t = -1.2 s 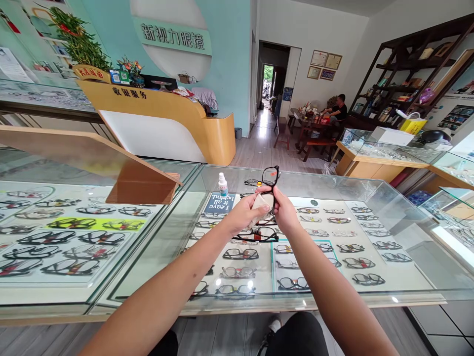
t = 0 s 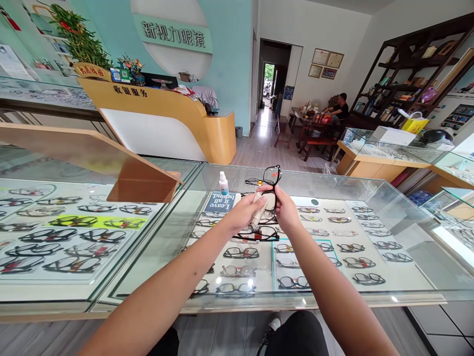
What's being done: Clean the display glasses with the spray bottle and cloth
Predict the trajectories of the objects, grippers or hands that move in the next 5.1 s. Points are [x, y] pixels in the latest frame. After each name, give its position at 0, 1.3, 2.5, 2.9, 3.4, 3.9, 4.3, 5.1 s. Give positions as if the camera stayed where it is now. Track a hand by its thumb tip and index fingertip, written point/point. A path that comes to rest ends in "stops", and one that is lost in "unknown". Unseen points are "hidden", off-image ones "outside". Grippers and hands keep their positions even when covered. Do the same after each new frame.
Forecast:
black rectangular glasses: [270, 188] [271, 186] [283, 183] [283, 185] [292, 221] [316, 173] [272, 101] [270, 112]
beige cleaning cloth: [263, 203] [264, 201] [226, 184] hidden hidden hidden hidden hidden
left hand: [270, 197]/[273, 200] [276, 204]/[273, 201] [236, 178]/[230, 193] [218, 206]/[209, 212] [236, 237]/[206, 164] [310, 191]/[264, 122] [264, 115]/[209, 69] [259, 122]/[228, 99]
right hand: [273, 184]/[260, 191] [274, 184]/[259, 190] [288, 177]/[278, 185] [289, 178]/[279, 188] [294, 201]/[285, 234] [334, 130]/[302, 190] [307, 130]/[326, 91] [288, 127]/[306, 107]

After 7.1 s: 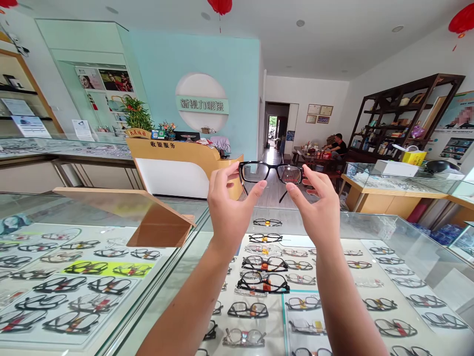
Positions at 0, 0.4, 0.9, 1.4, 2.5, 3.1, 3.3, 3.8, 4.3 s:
right hand: [289, 184]/[300, 164] [288, 184]/[298, 165] [291, 184]/[304, 161] [289, 184]/[299, 164] [315, 176]/[310, 170] [317, 172]/[309, 169] stops

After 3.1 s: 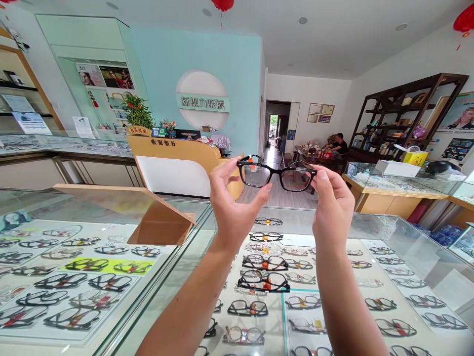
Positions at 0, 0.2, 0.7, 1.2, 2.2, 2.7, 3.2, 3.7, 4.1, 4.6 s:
black rectangular glasses: [276, 176] [275, 176] [277, 177] [279, 177] [282, 192] [282, 192] [274, 188] [272, 183] [270, 179] [269, 187]
left hand: [271, 185]/[238, 161] [269, 185]/[239, 160] [271, 188]/[241, 161] [271, 187]/[243, 164] [275, 197]/[267, 171] [273, 199]/[265, 169] [274, 197]/[261, 168] [274, 187]/[271, 193] [271, 186]/[269, 189] [266, 189]/[266, 191]
right hand: [319, 171]/[311, 168] [317, 172]/[310, 169] [316, 171]/[309, 168] [318, 171]/[309, 168] [285, 190]/[283, 196] [284, 192]/[282, 199] [278, 191]/[274, 196] [273, 189]/[269, 191] [270, 191]/[265, 188] [286, 185]/[289, 199]

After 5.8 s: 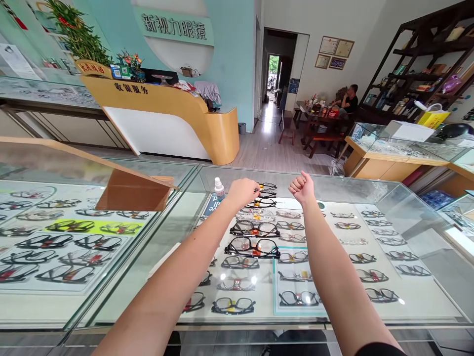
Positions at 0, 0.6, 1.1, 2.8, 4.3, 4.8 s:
black round glasses with yellow tag: [264, 188] [264, 188] [265, 173] [240, 220] [231, 209] [239, 213]
left hand: [256, 191]/[258, 193] [264, 189]/[265, 195] [266, 180]/[269, 180] unknown
right hand: [299, 172]/[305, 185] [298, 172]/[304, 184] [295, 172]/[302, 184] [257, 200]/[260, 204] [249, 207]/[249, 188] [266, 196]/[271, 178]

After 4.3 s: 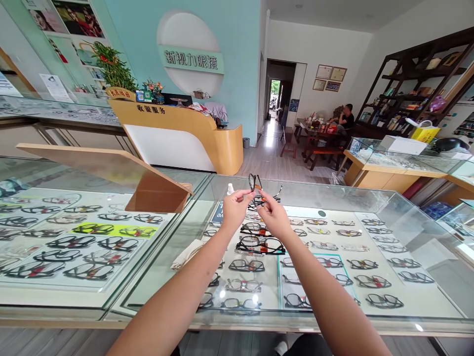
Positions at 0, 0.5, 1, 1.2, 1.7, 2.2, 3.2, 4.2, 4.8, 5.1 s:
black round glasses with yellow tag: [256, 191] [261, 193] [267, 195] [272, 194] [273, 192] [265, 195] [271, 192] [274, 191] stops
small spray bottle: [230, 191] [230, 191] [230, 191] [230, 191] [232, 194] [240, 198] [251, 203] [239, 191] [231, 194] [230, 195]
left hand: [256, 192]/[255, 192] [258, 197]/[257, 198] [267, 198]/[266, 197] [253, 192]/[254, 185] [241, 199]/[236, 194] [235, 179]/[243, 202] [258, 193]/[257, 205] [246, 190]/[244, 195] [237, 199]/[233, 195] [230, 193]/[227, 183]
right hand: [258, 208]/[258, 192] [273, 198]/[277, 183] [262, 204]/[260, 195] [266, 200]/[266, 192] [270, 199]/[263, 196] [266, 201]/[259, 205] [272, 194]/[263, 200] [277, 191]/[267, 196] stops

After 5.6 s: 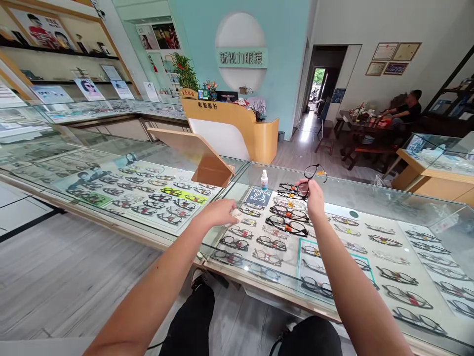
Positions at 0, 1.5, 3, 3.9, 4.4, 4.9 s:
black round glasses with yellow tag: [307, 180] [293, 182] [288, 184] [288, 185] stops
beige cleaning cloth: [233, 215] [282, 179] [280, 176] [283, 178] [283, 177] [285, 172]
left hand: [238, 222]/[233, 212] [283, 169]/[284, 175] [282, 168]/[280, 172] [289, 175]/[291, 181] [289, 179]/[285, 179] [286, 178]/[283, 169]
right hand: [310, 179]/[300, 183] [293, 183]/[287, 191] [288, 185]/[281, 193] [287, 185]/[282, 196] [288, 185]/[283, 196] [291, 183]/[286, 192]

